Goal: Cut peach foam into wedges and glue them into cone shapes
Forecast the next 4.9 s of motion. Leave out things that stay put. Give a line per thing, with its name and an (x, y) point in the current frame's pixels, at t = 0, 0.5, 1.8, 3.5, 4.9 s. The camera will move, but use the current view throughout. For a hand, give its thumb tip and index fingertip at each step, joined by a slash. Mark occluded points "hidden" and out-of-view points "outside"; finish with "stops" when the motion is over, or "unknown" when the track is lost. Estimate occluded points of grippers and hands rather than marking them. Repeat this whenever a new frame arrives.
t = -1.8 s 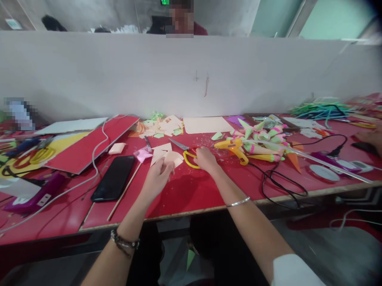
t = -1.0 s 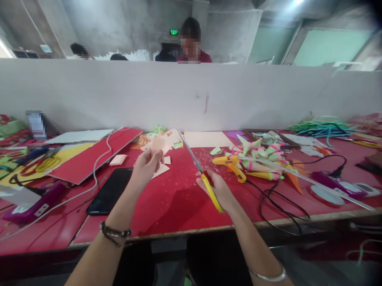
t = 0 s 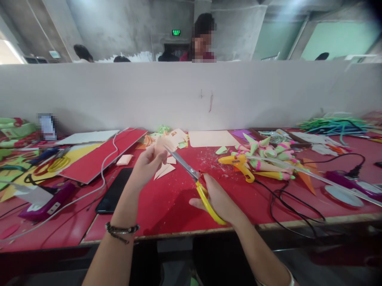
scissors with yellow and red handles: (199, 180) (198, 186) (197, 189) (199, 187) (191, 159)
small peach foam wedge: (161, 148) (164, 150) (166, 159) hidden (170, 178)
left hand: (164, 151)/(161, 160) (168, 155)/(161, 166) (167, 155)/(167, 171) (170, 145)/(166, 151) (182, 182)/(171, 192)
right hand: (191, 200)/(197, 179) (192, 195)/(199, 192) (186, 197)/(201, 198) (201, 190)/(205, 184) (180, 159)/(179, 156)

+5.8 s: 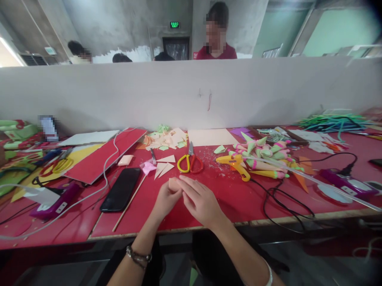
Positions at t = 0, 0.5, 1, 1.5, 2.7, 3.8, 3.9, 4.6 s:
small peach foam wedge: (174, 184) (178, 188) (179, 196) (178, 199) (175, 195) (203, 233) (203, 241) (185, 180)
left hand: (185, 189)/(178, 195) (181, 195)/(180, 195) (182, 202)/(176, 207) (185, 203)/(184, 206) (184, 208)/(179, 208) (210, 255)/(211, 248) (210, 260)/(212, 255) (182, 178)/(182, 180)
right hand: (186, 193)/(175, 179) (184, 197)/(176, 191) (179, 203)/(172, 200) (178, 212)/(177, 207) (216, 226)/(207, 213) (209, 282)/(194, 248) outside/(194, 258) (179, 187)/(170, 175)

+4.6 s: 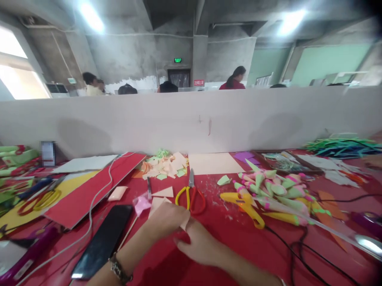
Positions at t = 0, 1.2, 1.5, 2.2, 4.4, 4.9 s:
small peach foam wedge: (185, 221) (151, 189) stops
large peach foam sheet: (214, 164) (214, 164) (214, 162) (203, 126) hidden hidden
left hand: (181, 223)/(181, 225) (216, 173)/(213, 167) (217, 169)/(215, 166) (189, 134)/(190, 134) unknown

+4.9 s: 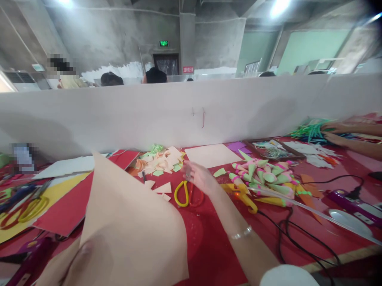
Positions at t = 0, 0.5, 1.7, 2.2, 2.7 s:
large peach foam sheet: hidden (194, 260) hidden hidden (180, 234)
small light green foam scrap: (220, 172) (220, 172) (220, 172) (210, 164) (157, 152)
right hand: (190, 164)/(185, 163) (209, 208)/(204, 210) unknown

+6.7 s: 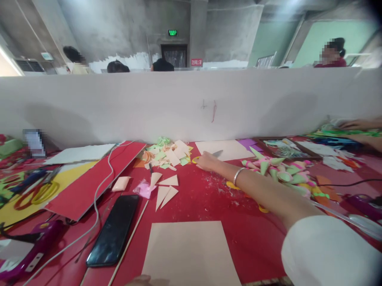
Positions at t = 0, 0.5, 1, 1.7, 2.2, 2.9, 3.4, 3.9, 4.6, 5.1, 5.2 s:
large peach foam sheet: hidden hidden (203, 233) (215, 247) (210, 241) (204, 232) (201, 225) stops
right hand: (198, 169)/(196, 164) (215, 193)/(202, 192) (241, 229)/(242, 241) (252, 250)/(234, 240) unknown

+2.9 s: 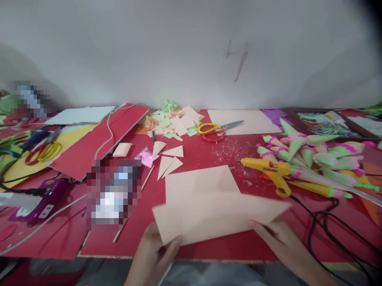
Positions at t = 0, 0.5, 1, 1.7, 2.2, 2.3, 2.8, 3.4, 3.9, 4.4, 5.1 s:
large peach foam sheet: (206, 208) (204, 200) (203, 199) (203, 196) (202, 197) (202, 197) (201, 196) (203, 198) stops
left hand: (180, 236)/(186, 232) (172, 213)/(168, 225) (174, 211)/(174, 197) (210, 221)/(210, 200) (208, 220)/(210, 198) (207, 220)/(209, 198) (204, 217)/(210, 197) (192, 220)/(200, 200) (167, 227)/(179, 207) (164, 230)/(175, 206) (166, 231)/(174, 205)
right hand: (249, 220)/(240, 220) (238, 201)/(250, 218) (237, 198)/(246, 211) (240, 200)/(243, 208) (241, 200)/(243, 206) (241, 200)/(244, 207) (241, 200)/(243, 206) (240, 200)/(243, 207) (240, 201)/(242, 207) (193, 245)/(184, 227) (234, 243)/(226, 229)

